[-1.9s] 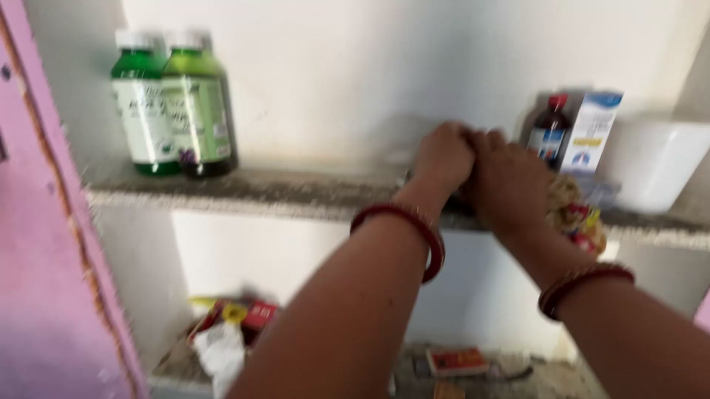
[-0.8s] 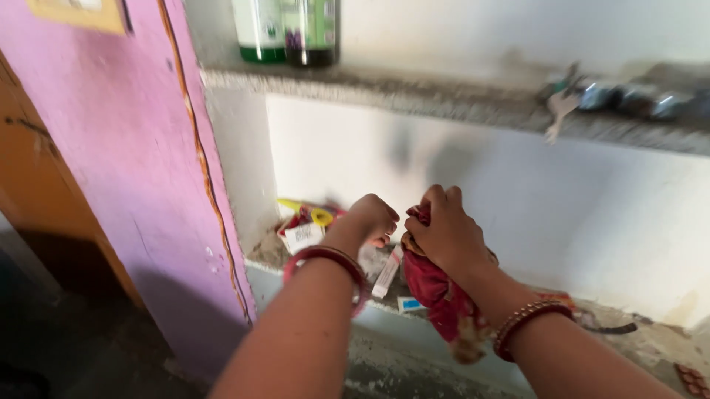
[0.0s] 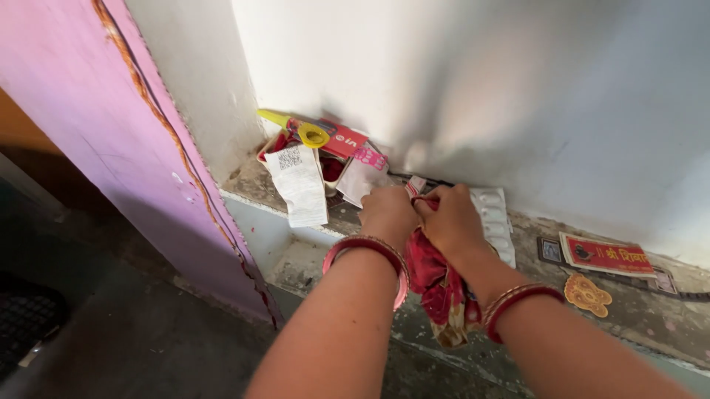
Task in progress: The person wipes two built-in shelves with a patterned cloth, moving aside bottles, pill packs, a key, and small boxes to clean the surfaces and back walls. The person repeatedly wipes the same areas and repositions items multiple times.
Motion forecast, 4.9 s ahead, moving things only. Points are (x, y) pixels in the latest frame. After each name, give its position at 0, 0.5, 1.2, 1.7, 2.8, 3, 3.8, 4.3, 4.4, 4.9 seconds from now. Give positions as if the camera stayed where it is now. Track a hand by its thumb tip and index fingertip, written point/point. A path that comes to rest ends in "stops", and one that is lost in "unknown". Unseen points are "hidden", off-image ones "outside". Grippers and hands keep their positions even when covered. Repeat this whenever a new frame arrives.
red patterned cloth: (439, 286) (480, 221) outside hidden hidden hidden hidden outside outside outside
slim pink box: (415, 187) (474, 111) hidden hidden hidden hidden hidden outside hidden outside
left hand: (412, 213)/(399, 204) (424, 163)/(416, 157) unknown
right hand: (416, 203)/(428, 202) (469, 97)/(472, 99) unknown

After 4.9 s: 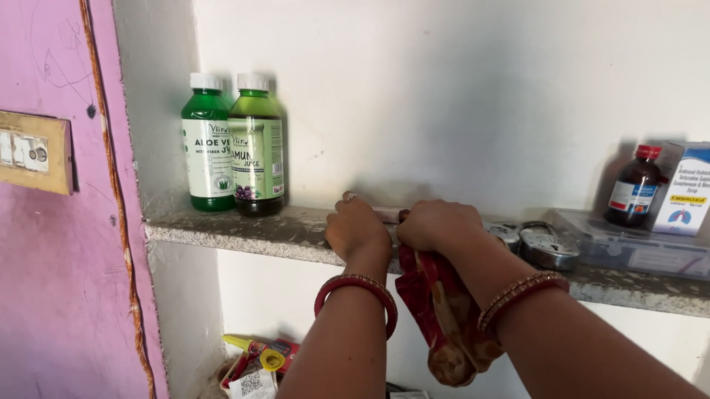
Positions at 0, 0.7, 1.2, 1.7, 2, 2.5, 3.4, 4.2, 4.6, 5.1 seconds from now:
red patterned cloth: (446, 313) (446, 319) (453, 334) outside outside outside outside (473, 363) (512, 329) (504, 326)
slim pink box: (387, 214) (387, 221) (389, 246) (389, 246) (389, 246) (389, 246) (389, 246) hidden hidden hidden
small white and blue tube: outside outside outside outside outside outside hidden (456, 274) (522, 230) (476, 199)
left hand: (368, 220)/(352, 212) (378, 240)/(368, 236) (381, 249)/(373, 248) outside outside outside (399, 363)/(396, 361) (467, 229)/(432, 228) (469, 158)/(456, 177) (417, 162)/(430, 172)
right hand: (409, 236)/(419, 236) (409, 246)/(421, 242) (393, 264)/(404, 236) outside outside outside (396, 363)/(408, 322) (437, 275)/(438, 253) (463, 237)/(486, 216) (452, 238)/(470, 217)

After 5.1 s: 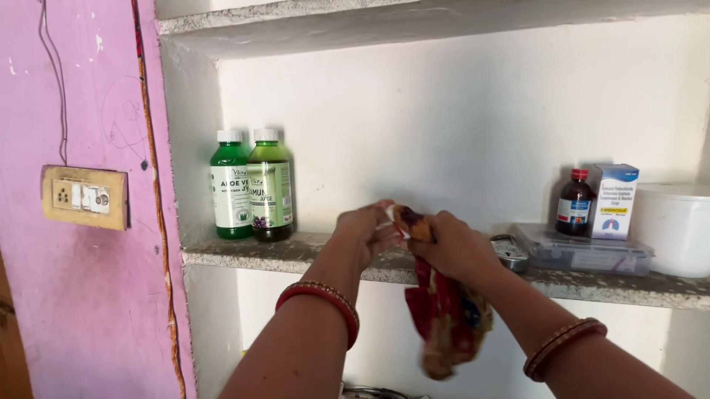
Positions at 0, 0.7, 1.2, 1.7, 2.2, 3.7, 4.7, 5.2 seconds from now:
red patterned cloth: (446, 308) (439, 290) (421, 289) (418, 285) (421, 245) (414, 266) (426, 268) (405, 261)
slim pink box: hidden hidden hidden (371, 235) (354, 236) hidden (362, 235) (357, 235)
small white and blue tube: (394, 219) (385, 232) (384, 227) (370, 240) (354, 242) hidden hidden hidden
left hand: (382, 196)/(394, 202) (365, 215)/(365, 210) (377, 236)/(381, 219) (356, 241)/(358, 231) (339, 241)/(342, 237) (337, 244)/(338, 241) (346, 240)/(347, 230) (332, 242)/(335, 231)
right hand: (407, 247)/(423, 233) (397, 205)/(408, 206) (395, 237)/(403, 233) (383, 247)/(389, 239) (371, 260)/(371, 244) (348, 250)/(361, 237) (353, 241)/(366, 234) (335, 239)/(344, 231)

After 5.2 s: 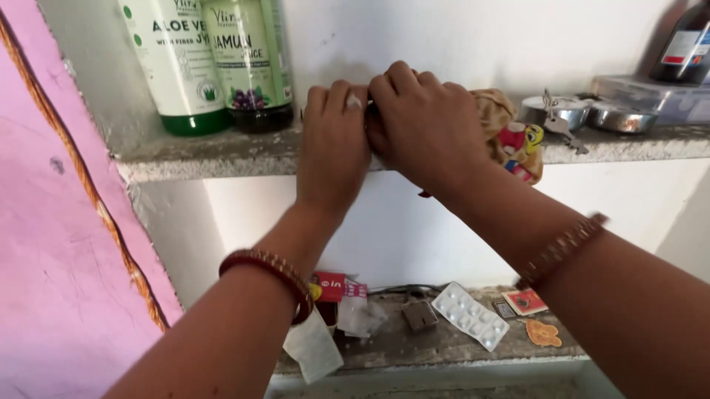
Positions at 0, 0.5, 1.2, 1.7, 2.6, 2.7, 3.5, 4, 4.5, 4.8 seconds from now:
red patterned cloth: (510, 139) (505, 298) (444, 390) (444, 348) (483, 308) (493, 288) (528, 246) (590, 133) (586, 110) (564, 138)
rusty square padlock: (418, 315) (415, 313) (411, 311) (443, 269) (464, 239) (468, 233) (443, 212) (499, 0) (468, 46) (456, 99)
left hand: (363, 122)/(366, 101) (402, 304)/(399, 273) (406, 323)/(399, 318) (436, 253)/(441, 269) (449, 205)/(475, 211) (455, 201)/(477, 210) (473, 159)/(462, 197) outside (453, 49)/(435, 59) (445, 99)/(432, 98)
right hand: (373, 115)/(390, 98) (407, 289)/(418, 266) (412, 317)/(418, 304) (442, 264)/(453, 269) (463, 208)/(477, 204) (484, 199)/(499, 196) (475, 176)/(482, 150) (487, 68)/outside (468, 75)/(471, 40) (473, 115)/(474, 99)

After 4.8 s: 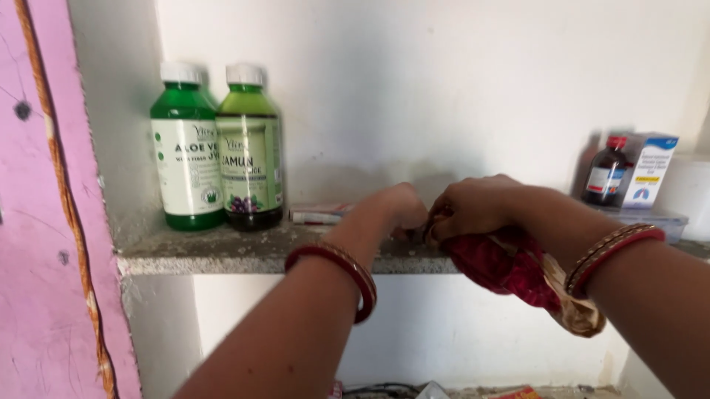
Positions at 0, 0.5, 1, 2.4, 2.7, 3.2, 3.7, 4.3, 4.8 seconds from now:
red patterned cloth: (519, 269) (512, 284) (529, 281) (541, 285) (548, 290) (533, 292) (502, 298) (487, 365) outside
rusty square padlock: (417, 233) (423, 231) (428, 229) (434, 237) (424, 240) stops
silver pill blister pack: (433, 391) (433, 391) (433, 391) (433, 391) (433, 391) (433, 391) (433, 391) (433, 391) outside
left hand: (419, 221)/(408, 219) (424, 228)/(420, 220) (408, 230)/(406, 226) (424, 245)/(404, 209) (434, 247)/(413, 217) (408, 257)/(392, 234) (391, 331)/(384, 301) (416, 325)/(411, 319) outside
right hand: (436, 243)/(440, 226) (444, 244)/(441, 240) (434, 238)/(444, 221) (438, 247)/(453, 238) (443, 253)/(459, 241) (428, 274)/(435, 254) (402, 330)/(411, 310) (446, 355)/(439, 345) outside/(425, 384)

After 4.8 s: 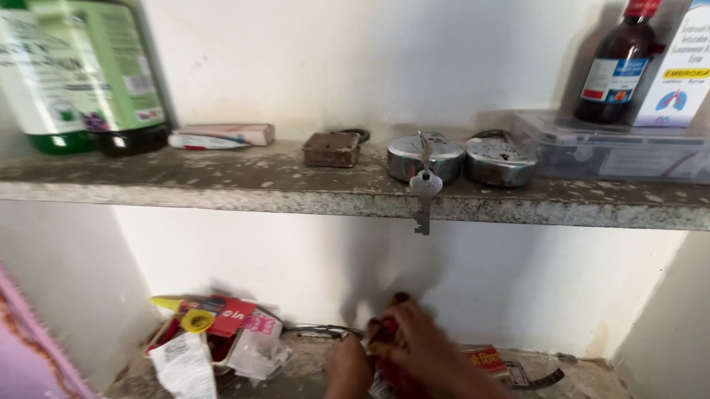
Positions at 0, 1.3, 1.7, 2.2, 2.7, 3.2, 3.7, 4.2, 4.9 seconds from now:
red patterned cloth: (394, 349) (455, 367) outside (458, 377) (489, 398) outside outside (614, 281) (641, 245)
silver pill blister pack: (379, 385) (412, 350) (396, 353) (429, 382) (451, 397) (466, 369) (473, 370) hidden outside
left hand: (373, 359)/(355, 347) (368, 270)/(405, 272) (368, 254)/(388, 254) (403, 265)/(449, 289) (412, 272)/(461, 298) (412, 259)/(455, 263) (428, 283)/(456, 295) (408, 130)/(416, 70) (314, 4)/outside
right hand: (378, 352)/(390, 323) (428, 356)/(423, 318) (398, 338)/(396, 310) (446, 299)/(447, 280) (474, 311)/(493, 281) (456, 335)/(486, 305) outside/(514, 325) outside/(553, 29) outside

